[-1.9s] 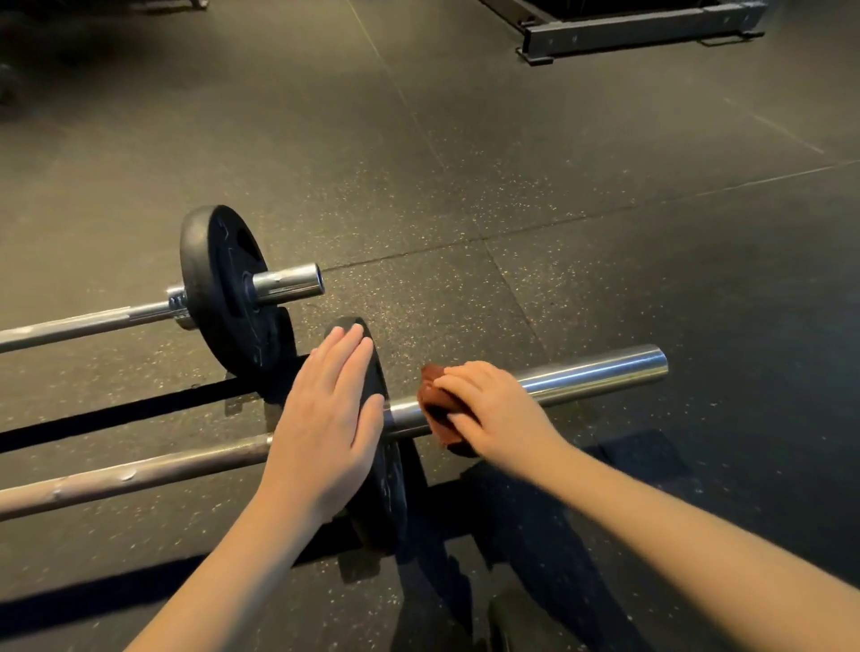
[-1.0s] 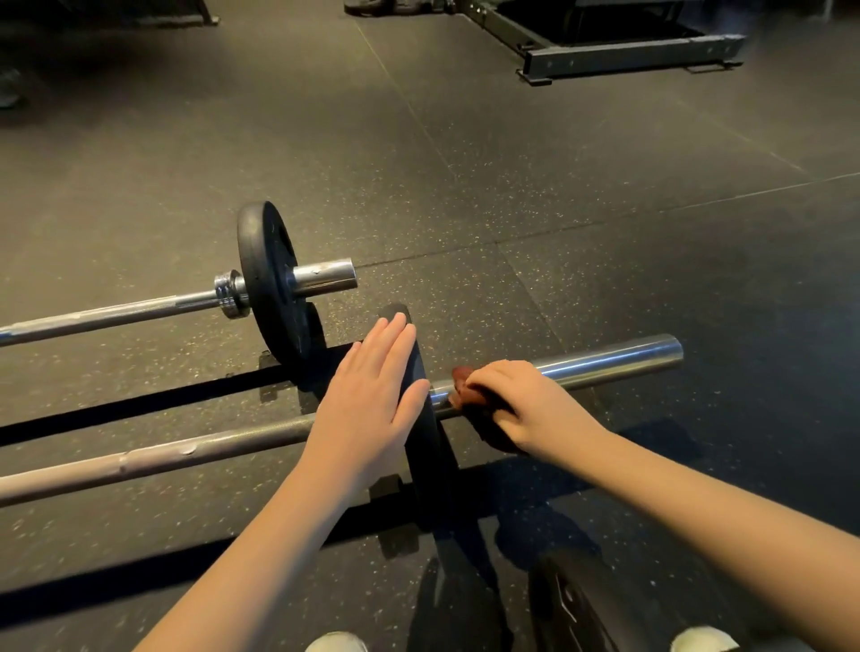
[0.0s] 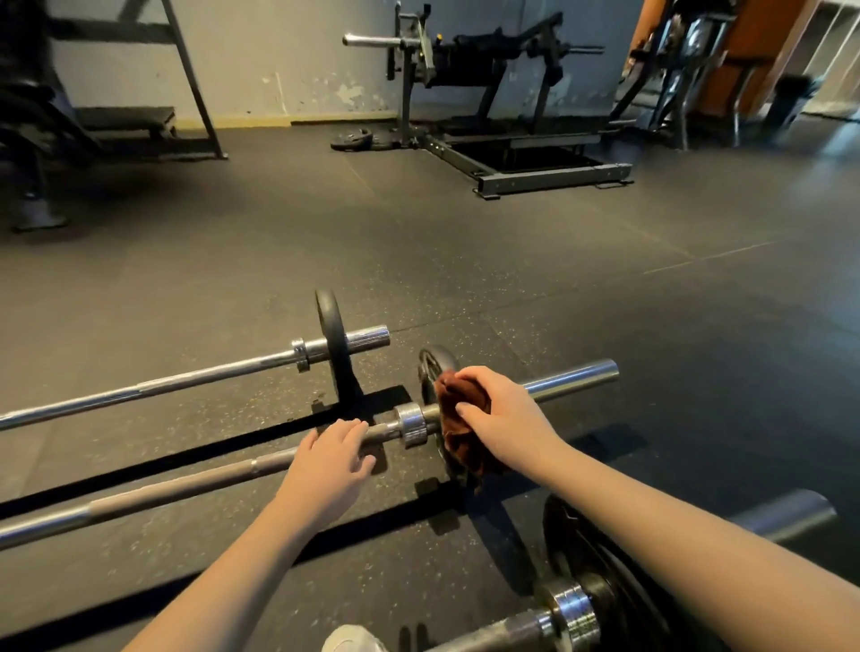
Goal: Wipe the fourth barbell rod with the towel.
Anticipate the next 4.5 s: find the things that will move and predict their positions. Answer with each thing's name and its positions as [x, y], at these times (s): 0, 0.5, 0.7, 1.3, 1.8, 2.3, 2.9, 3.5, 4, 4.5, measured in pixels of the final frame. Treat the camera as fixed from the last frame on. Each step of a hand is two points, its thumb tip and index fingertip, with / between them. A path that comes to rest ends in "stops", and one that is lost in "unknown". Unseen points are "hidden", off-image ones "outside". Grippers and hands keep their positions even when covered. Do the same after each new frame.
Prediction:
small reddish-brown towel: [465, 422] [396, 437] [387, 418] [391, 421] [397, 420] [399, 418] [359, 439] [315, 452] [310, 463] [347, 441]
left hand: [376, 448]/[370, 410] [348, 456]/[345, 424] [357, 447]/[354, 413] [369, 438]/[365, 434] [370, 438]/[367, 435] [347, 444]/[347, 417] [279, 468]/[271, 455] [277, 465]/[272, 456] [269, 492]/[264, 476] [270, 490]/[262, 476]
right hand: [457, 403]/[448, 377] [392, 428]/[387, 407] [387, 427]/[387, 397] [388, 421]/[390, 407] [392, 445]/[393, 416] [392, 448]/[385, 423] [341, 442]/[344, 431] [299, 460]/[306, 446] [285, 439]/[294, 443] [335, 435]/[340, 437]

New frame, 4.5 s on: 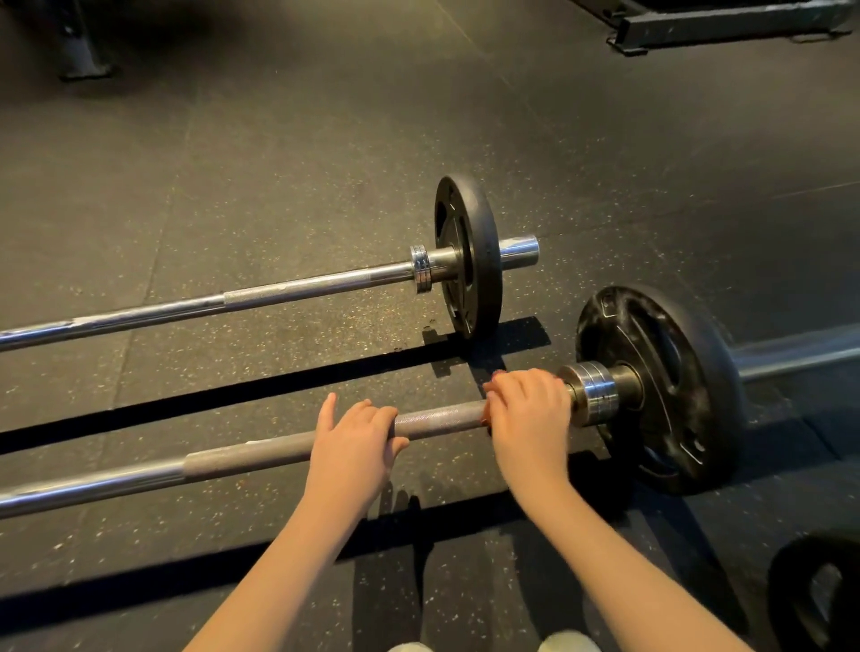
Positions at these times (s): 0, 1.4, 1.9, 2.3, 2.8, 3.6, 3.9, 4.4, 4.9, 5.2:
small reddish-brown towel: [505, 403] [482, 407] [417, 427] [454, 420] [527, 400] [474, 412] [504, 406] [483, 415] [495, 425] [454, 433]
left hand: [398, 448]/[389, 431] [388, 449]/[390, 417] [376, 451]/[382, 415] [378, 452]/[383, 419] [411, 424]/[405, 411] [398, 449]/[395, 420] [399, 445]/[394, 415] [398, 448]/[394, 417] stops
right hand: [492, 394]/[491, 393] [457, 410]/[456, 397] [405, 424]/[402, 415] [447, 419]/[439, 410] [523, 403]/[523, 382] [466, 409]/[469, 387] [504, 405]/[502, 378] [470, 412]/[476, 400] [492, 383]/[491, 387] [448, 405]/[447, 405]

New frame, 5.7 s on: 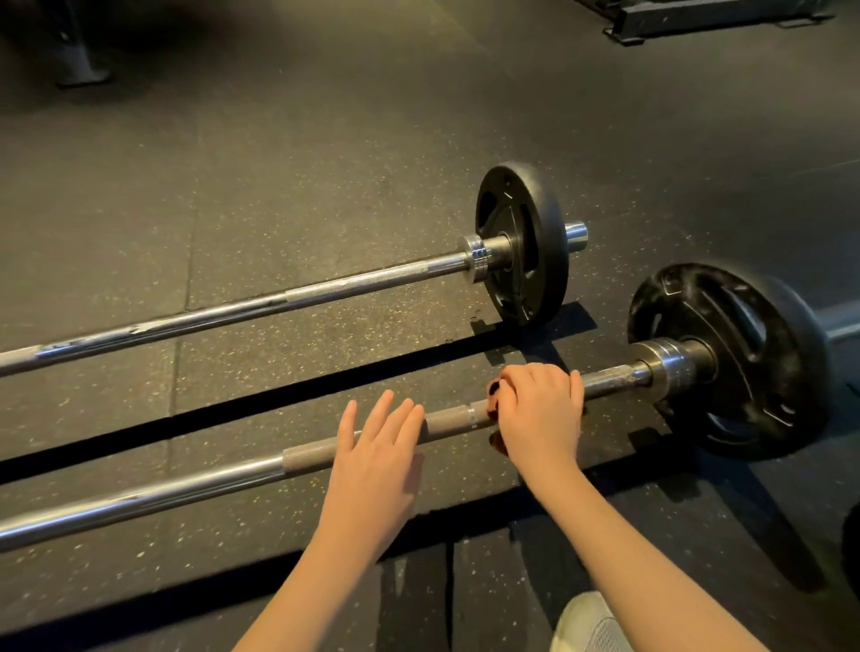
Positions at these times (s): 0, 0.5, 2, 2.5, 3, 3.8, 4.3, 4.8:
small reddish-brown towel: [505, 407] [422, 430] [383, 437] [342, 449] [353, 443] [342, 452] [356, 453] [376, 444]
left hand: [407, 469]/[411, 417] [340, 456]/[317, 425] [301, 492]/[294, 446] [269, 487]/[275, 454] [260, 498]/[270, 453] [259, 500]/[261, 455] [270, 502]/[263, 452] [278, 487]/[275, 446]
right hand: [507, 380]/[499, 389] [420, 413]/[418, 416] [376, 425]/[380, 417] [330, 460]/[331, 428] [348, 436]/[350, 426] [333, 435]/[339, 433] [351, 432]/[355, 428] [375, 418]/[380, 417]

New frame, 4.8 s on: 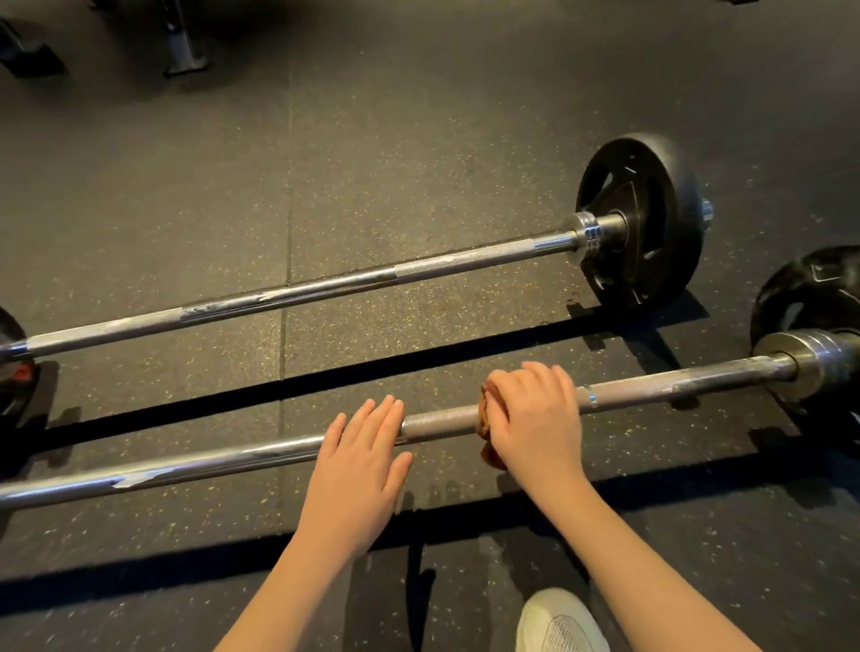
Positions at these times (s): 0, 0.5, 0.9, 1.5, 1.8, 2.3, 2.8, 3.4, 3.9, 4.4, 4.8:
small reddish-brown towel: [494, 419] [541, 419] [586, 391] [668, 394] [672, 382] [686, 396] [713, 382] [621, 400] [591, 409] [546, 411] [514, 420]
left hand: [402, 452]/[392, 414] [424, 436]/[403, 413] [476, 435]/[449, 405] [543, 430]/[506, 395] [543, 431]/[505, 394] [536, 433]/[503, 394] [539, 433]/[503, 395] [540, 434]/[503, 394] [512, 448]/[485, 403] [426, 471]/[405, 418] [407, 449]/[383, 416]
right hand: [496, 394]/[497, 393] [537, 387]/[537, 380] [587, 373]/[577, 374] [668, 371]/[655, 365] [666, 372]/[661, 364] [685, 372]/[672, 361] [732, 343]/[717, 343] [622, 385]/[614, 372] [591, 393]/[582, 377] [548, 385]/[554, 382] [511, 391]/[512, 385]

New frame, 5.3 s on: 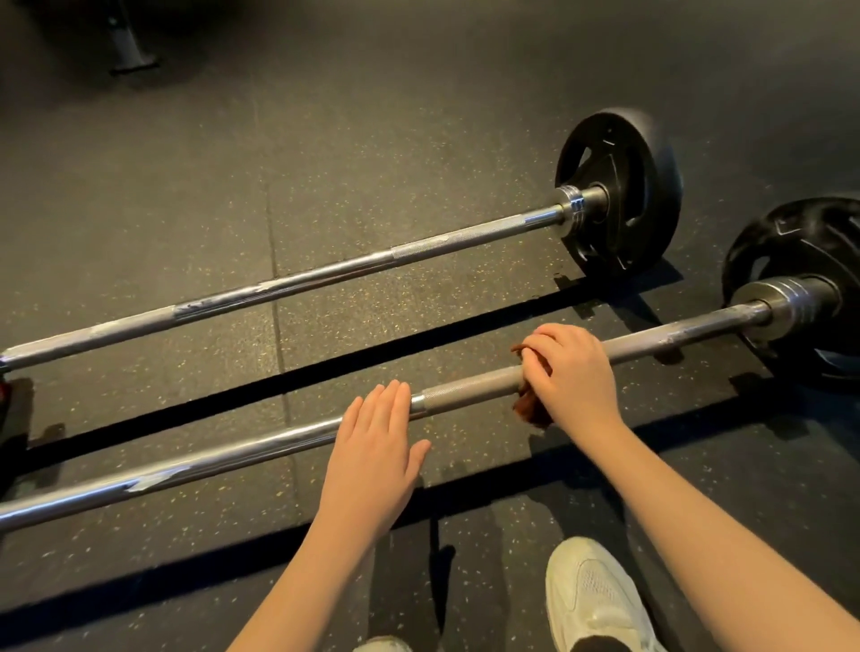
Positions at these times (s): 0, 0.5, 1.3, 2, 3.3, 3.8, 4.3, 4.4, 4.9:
small reddish-brown towel: [533, 387] [525, 390] [449, 418] [452, 404] [437, 386] [382, 402] [327, 412] stops
left hand: [423, 437]/[396, 396] [400, 441]/[377, 403] [395, 454]/[375, 406] [398, 451]/[383, 398] [360, 450]/[347, 414] [333, 468]/[321, 432] [299, 477]/[288, 445] [298, 476]/[288, 441] [272, 483]/[282, 411]
right hand: [527, 349]/[520, 351] [521, 352]/[515, 352] [434, 396]/[436, 386] [453, 388]/[438, 365] [421, 376]/[432, 365] [364, 412]/[380, 392] [308, 437]/[324, 407] [312, 433]/[327, 404] [326, 447]/[331, 409]

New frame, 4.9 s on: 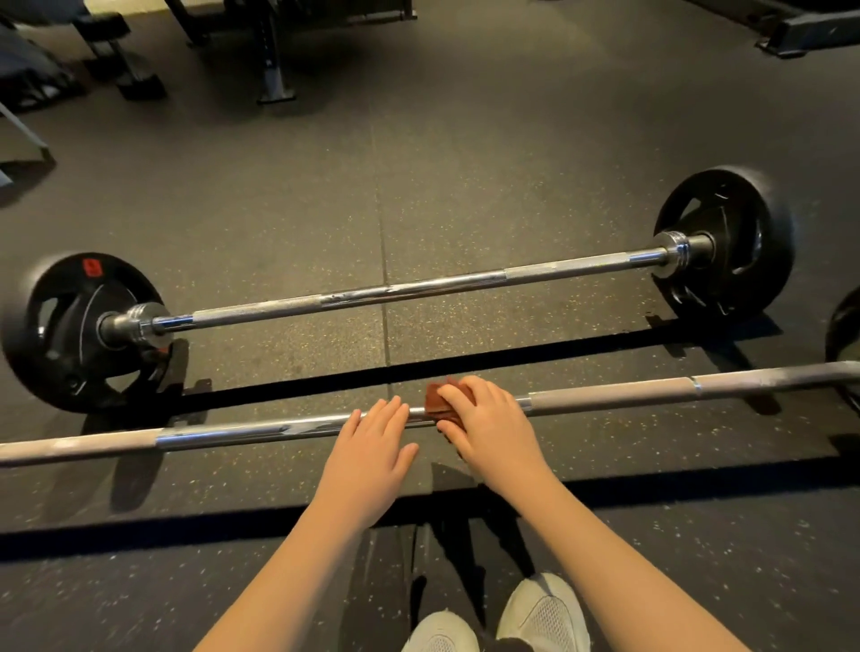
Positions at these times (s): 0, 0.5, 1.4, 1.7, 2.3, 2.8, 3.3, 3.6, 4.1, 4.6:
small reddish-brown towel: [446, 402] [414, 410] [355, 412] [295, 422] [314, 423] [324, 420] [309, 417] [340, 416] [392, 414] [481, 415]
left hand: [413, 443]/[408, 392] [320, 453]/[319, 405] [250, 448]/[252, 422] [244, 452]/[250, 424] [237, 451]/[249, 426] [228, 447]/[253, 410] [237, 452]/[249, 428] [241, 440]/[263, 409] [332, 439]/[344, 408] [333, 442]/[339, 414]
right hand: [441, 428]/[447, 396] [414, 452]/[411, 409] [348, 438]/[356, 402] [307, 460]/[290, 414] [298, 404]/[318, 387] [312, 405]/[327, 397] [301, 416]/[310, 409] [354, 399]/[363, 407] [390, 412]/[397, 406] [484, 383]/[490, 391]

